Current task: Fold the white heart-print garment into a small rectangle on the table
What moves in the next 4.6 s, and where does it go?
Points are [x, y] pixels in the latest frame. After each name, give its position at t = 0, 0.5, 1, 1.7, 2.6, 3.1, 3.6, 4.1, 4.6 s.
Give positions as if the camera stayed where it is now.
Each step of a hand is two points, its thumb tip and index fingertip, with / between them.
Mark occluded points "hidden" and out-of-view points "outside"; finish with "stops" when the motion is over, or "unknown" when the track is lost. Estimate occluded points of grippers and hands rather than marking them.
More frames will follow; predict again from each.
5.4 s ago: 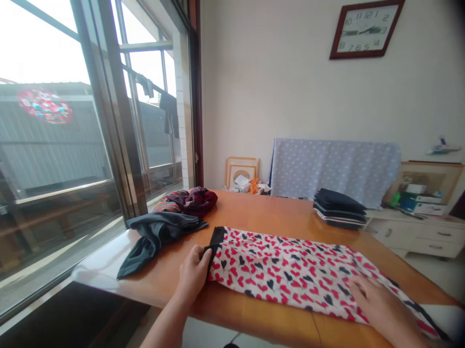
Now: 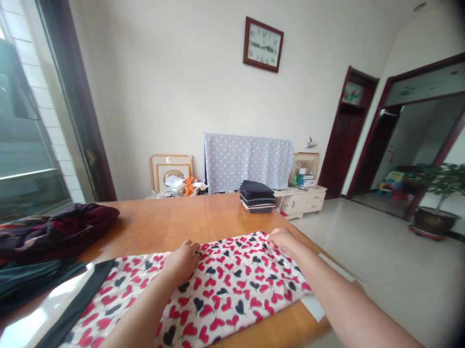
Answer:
white heart-print garment: [200, 290] [199, 285] [201, 285] [198, 288] [216, 290] [213, 290] [207, 291] stops
left hand: [198, 252]/[201, 250] [195, 241]/[195, 245] [204, 244]/[206, 241] [226, 258]/[219, 246] [156, 265]/[148, 256] [127, 260]/[131, 257] [109, 260]/[109, 262] [105, 254]/[99, 265] [100, 264]/[97, 260]

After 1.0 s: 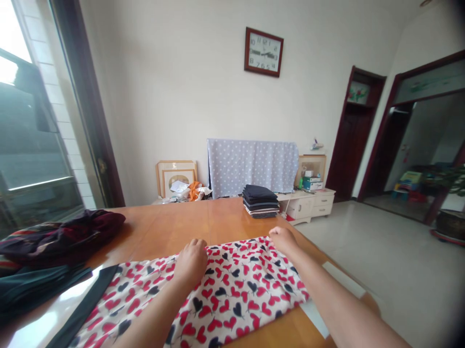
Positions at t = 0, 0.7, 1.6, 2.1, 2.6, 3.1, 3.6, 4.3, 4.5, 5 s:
white heart-print garment: [202, 293] [199, 296] [217, 299] [214, 298] [208, 299] [208, 299] [207, 298] [211, 298] [208, 298] [197, 298]
left hand: [206, 251]/[207, 248] [227, 266]/[221, 252] [158, 272]/[151, 262] [130, 266]/[135, 263] [114, 266]/[114, 268] [110, 260]/[105, 270] [105, 270]/[103, 266] [138, 281]/[135, 271] stops

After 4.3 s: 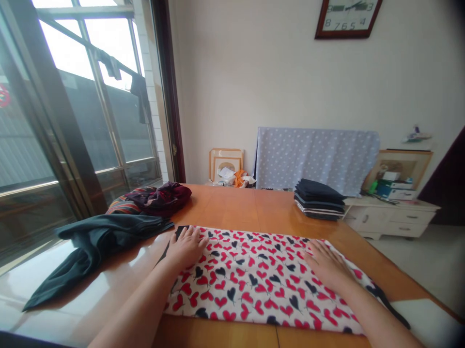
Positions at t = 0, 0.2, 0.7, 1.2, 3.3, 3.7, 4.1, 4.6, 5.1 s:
white heart-print garment: [260, 276] [257, 274] [248, 271] [250, 270] [264, 279] [262, 280] [262, 279] [259, 278] [250, 274]
left hand: [204, 240]/[201, 232] [207, 245]/[201, 232] [205, 242]/[199, 231] [204, 280]/[213, 271] [127, 305]/[135, 294] [130, 300]/[132, 287] [135, 300]/[141, 281] [154, 303]/[161, 301] [174, 303]/[176, 301]
right hand: [306, 253]/[309, 241] [306, 253]/[309, 242] [320, 240]/[315, 236] unknown

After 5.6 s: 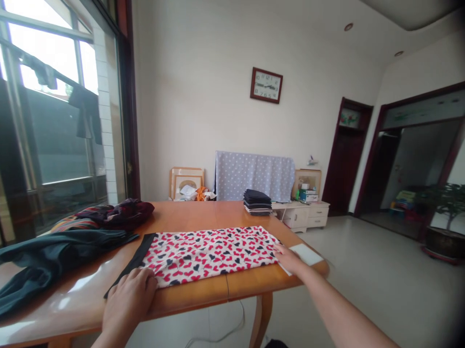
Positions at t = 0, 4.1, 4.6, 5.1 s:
white heart-print garment: [209, 252] [171, 269] [164, 270] [166, 267]
left hand: [154, 277]/[153, 281] [104, 278]/[113, 267] [99, 279]/[111, 268] [95, 276]/[110, 270]
right hand: [276, 253]/[274, 248] [157, 247]/[159, 241] [143, 253]/[146, 248] [177, 242]/[176, 242]

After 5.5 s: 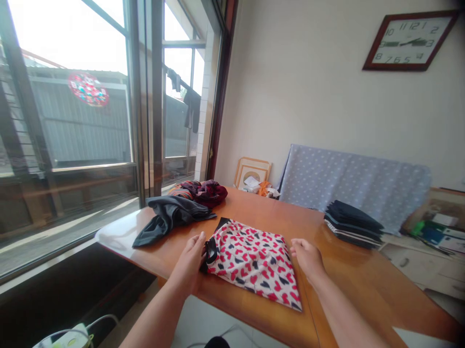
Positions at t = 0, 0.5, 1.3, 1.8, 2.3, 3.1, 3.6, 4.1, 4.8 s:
left hand: [206, 232]/[209, 237] [218, 228]/[215, 232] [215, 225]/[216, 232] [231, 235]/[223, 233] [217, 230]/[215, 234] [217, 247]/[208, 254] [238, 256]/[239, 245] [241, 241]/[241, 242] [245, 249]/[234, 233]
right hand: [294, 242]/[290, 244] [284, 247]/[289, 260] [290, 252]/[293, 261] [274, 257]/[274, 246] [274, 258]/[275, 247] [274, 258]/[275, 248] [274, 258]/[275, 248] [274, 258]/[274, 248] [283, 253]/[283, 246]

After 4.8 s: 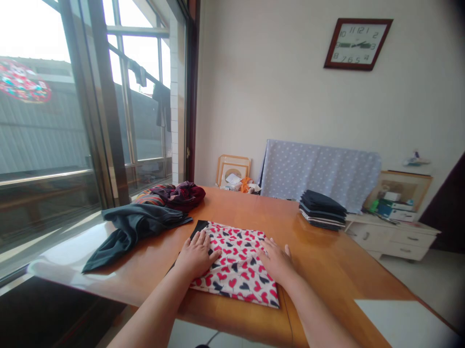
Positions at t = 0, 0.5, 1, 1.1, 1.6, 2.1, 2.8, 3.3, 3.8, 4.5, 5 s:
white heart-print garment: [231, 259] [231, 260] [228, 261] [228, 261] [228, 261] [230, 262] [231, 261] [230, 259] [230, 258] [229, 258] [214, 257]
left hand: [221, 252]/[211, 236] [220, 252]/[211, 237] [209, 225]/[205, 230] [210, 225]/[206, 229] [213, 223]/[211, 224] [226, 234]/[223, 229] [233, 258]/[225, 244] [233, 261]/[224, 244] [233, 262]/[223, 243] [233, 262]/[223, 244] [190, 233]/[200, 229]
right hand: [259, 249]/[260, 242] [251, 247]/[256, 237] [251, 247]/[256, 236] [251, 247]/[256, 236] [251, 247]/[256, 236] [251, 247]/[257, 236] [252, 249]/[257, 236] [258, 247]/[262, 235] [265, 254]/[269, 256] [258, 251]/[258, 252] [235, 235]/[236, 236]

